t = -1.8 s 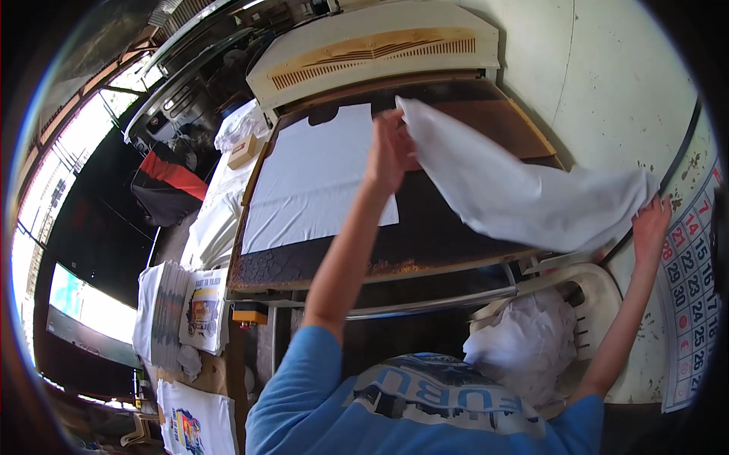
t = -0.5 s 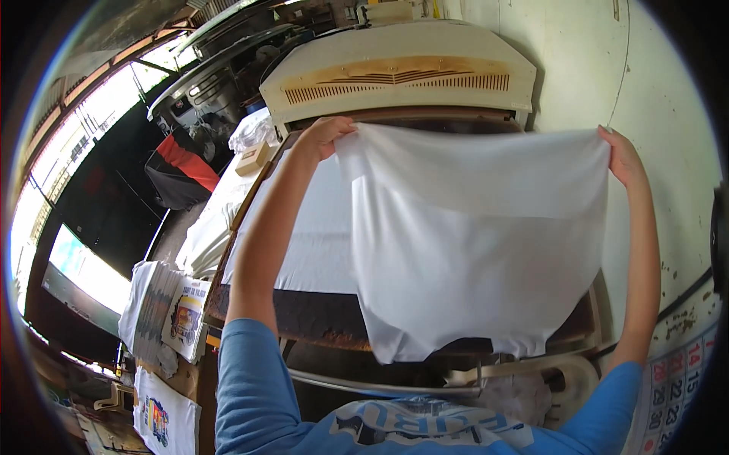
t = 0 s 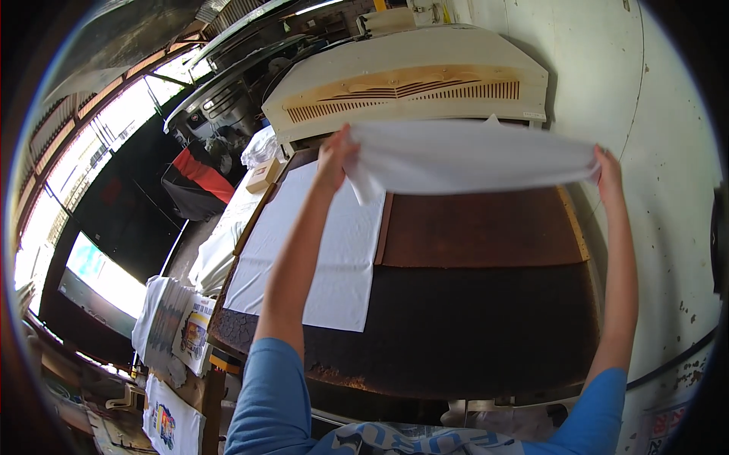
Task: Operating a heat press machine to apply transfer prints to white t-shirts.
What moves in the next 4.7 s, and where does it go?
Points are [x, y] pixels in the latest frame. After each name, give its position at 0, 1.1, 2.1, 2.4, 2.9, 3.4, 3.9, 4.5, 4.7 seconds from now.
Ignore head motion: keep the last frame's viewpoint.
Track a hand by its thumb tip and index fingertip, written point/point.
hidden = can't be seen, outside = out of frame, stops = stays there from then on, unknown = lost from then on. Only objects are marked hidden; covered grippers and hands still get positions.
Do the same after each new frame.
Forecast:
white t-shirt panel: [469, 154] [478, 236] [485, 228] stops
printed transfer sheet: [195, 333] [195, 333] [195, 333] [195, 333] [195, 336] [206, 334] [174, 320] [179, 272] [228, 245]
left hand: [349, 129]/[353, 126] [391, 311]/[393, 308] [243, 420]/[244, 415] [213, 425]/[214, 422] [205, 367]/[193, 361] [221, 360]/[214, 351] [165, 326]/[166, 324] [149, 283]/[146, 274] [198, 267]/[202, 266]
right hand: [597, 143]/[592, 144] [590, 300]/[595, 308] [382, 338]/[382, 330] [276, 353]/[275, 348] [244, 308]/[244, 305] [215, 314]/[215, 312] [200, 344]/[209, 350] [197, 270]/[206, 254] [259, 265]/[269, 255]

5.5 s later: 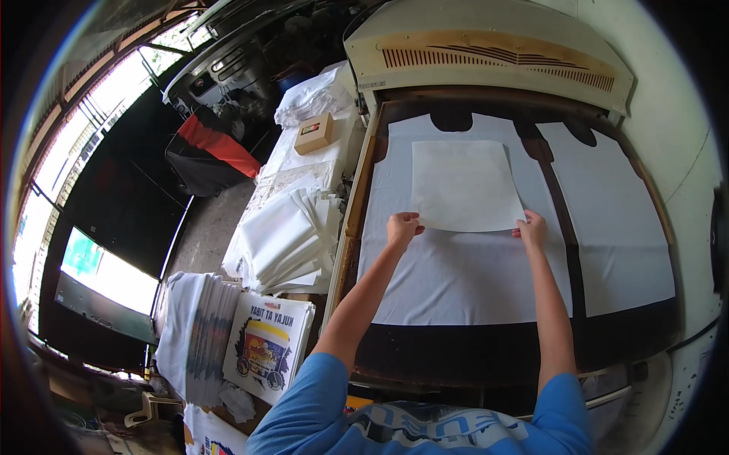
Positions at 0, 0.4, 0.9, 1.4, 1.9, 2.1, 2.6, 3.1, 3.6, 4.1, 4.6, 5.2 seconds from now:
printed transfer sheet: [265, 345] [265, 345] [265, 345] [273, 346] [247, 331] [245, 337] [485, 396] [608, 422] [688, 315] [626, 261] [631, 197] [617, 209]
left hand: [416, 222]/[418, 216] [415, 223]/[418, 216] [371, 263]/[374, 257] [300, 383]/[284, 374] [242, 365]/[242, 362] [238, 378]/[240, 372] outside [608, 420]/[611, 405] [676, 297]/[671, 271] [597, 258]/[588, 256] [612, 232]/[609, 219] [591, 245]/[588, 234]
right hand: [520, 221]/[525, 211] [519, 218]/[523, 208] [546, 238]/[550, 226] [577, 301]/[580, 291] [460, 393]/[462, 383] [385, 420]/[386, 408] outside/[580, 440] outside/[616, 446] unknown

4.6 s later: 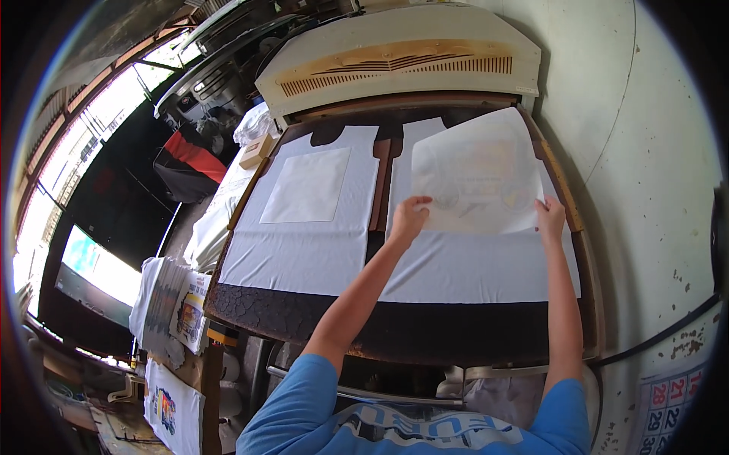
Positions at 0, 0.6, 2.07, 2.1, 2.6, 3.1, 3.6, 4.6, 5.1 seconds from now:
white t-shirt panel: [473, 241] [473, 241] [473, 241] [473, 241] [473, 241] [473, 241] [461, 218] [459, 152] [453, 131]
white t-shirt panel: [305, 210] [305, 210] [305, 210] [305, 210] [305, 210] [305, 210] [304, 211] [324, 160] [333, 140]
printed transfer sheet: [308, 185] [308, 185] [308, 185] [308, 185] [308, 185] [308, 185] [306, 185] [327, 139] [333, 120]
printed transfer sheet: [476, 174] [482, 191] [476, 186] [476, 186] [474, 188] [474, 188] [471, 184] [462, 131] [460, 111]
heat press sliding tray: [378, 222] [378, 222] [378, 222] [378, 222] [378, 222] [385, 239] [385, 232] [393, 170] [395, 142]
left hand: [425, 212]/[427, 199] [431, 231]/[431, 220] [435, 239]/[428, 222] [435, 240]/[428, 222] [344, 347]/[348, 337] [313, 352]/[314, 349] [316, 350]/[317, 348] [333, 269]/[326, 259] [271, 284]/[265, 282]
right hand: [537, 201]/[538, 197] [537, 230]/[539, 222] [542, 235]/[539, 224] [543, 236]/[541, 223] [489, 348]/[486, 341] [450, 364]/[453, 373] [456, 363]/[455, 374] [452, 253]/[458, 264] [380, 218]/[386, 219]

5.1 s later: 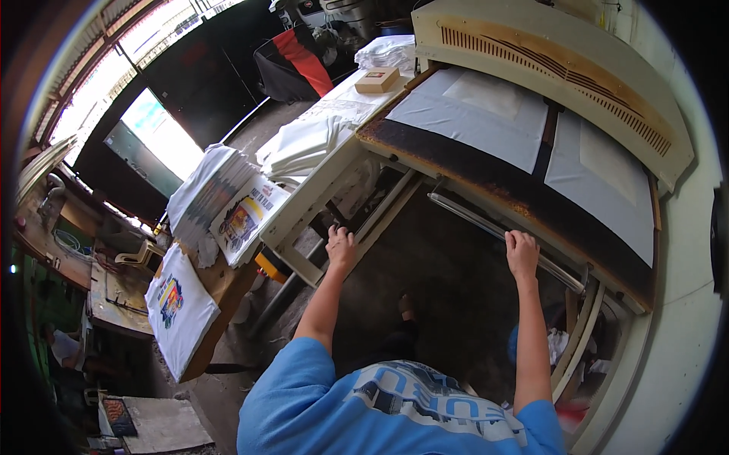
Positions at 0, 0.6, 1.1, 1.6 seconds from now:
white t-shirt panel: [604, 182] [604, 163] [605, 160] hidden
white t-shirt panel: [476, 111] [489, 108] [501, 104] hidden
printed transfer sheet: [612, 163] [608, 147] hidden hidden
heat press sliding tray: [543, 154] [551, 136] [551, 143] [519, 122]
left hand: [351, 234]/[343, 228] [346, 244]/[343, 239] [346, 246]/[339, 240] [343, 250]/[345, 260]
right hand: [511, 233]/[513, 235] [540, 194]/[543, 207] [551, 165]/[556, 177] [550, 139]/[553, 147]

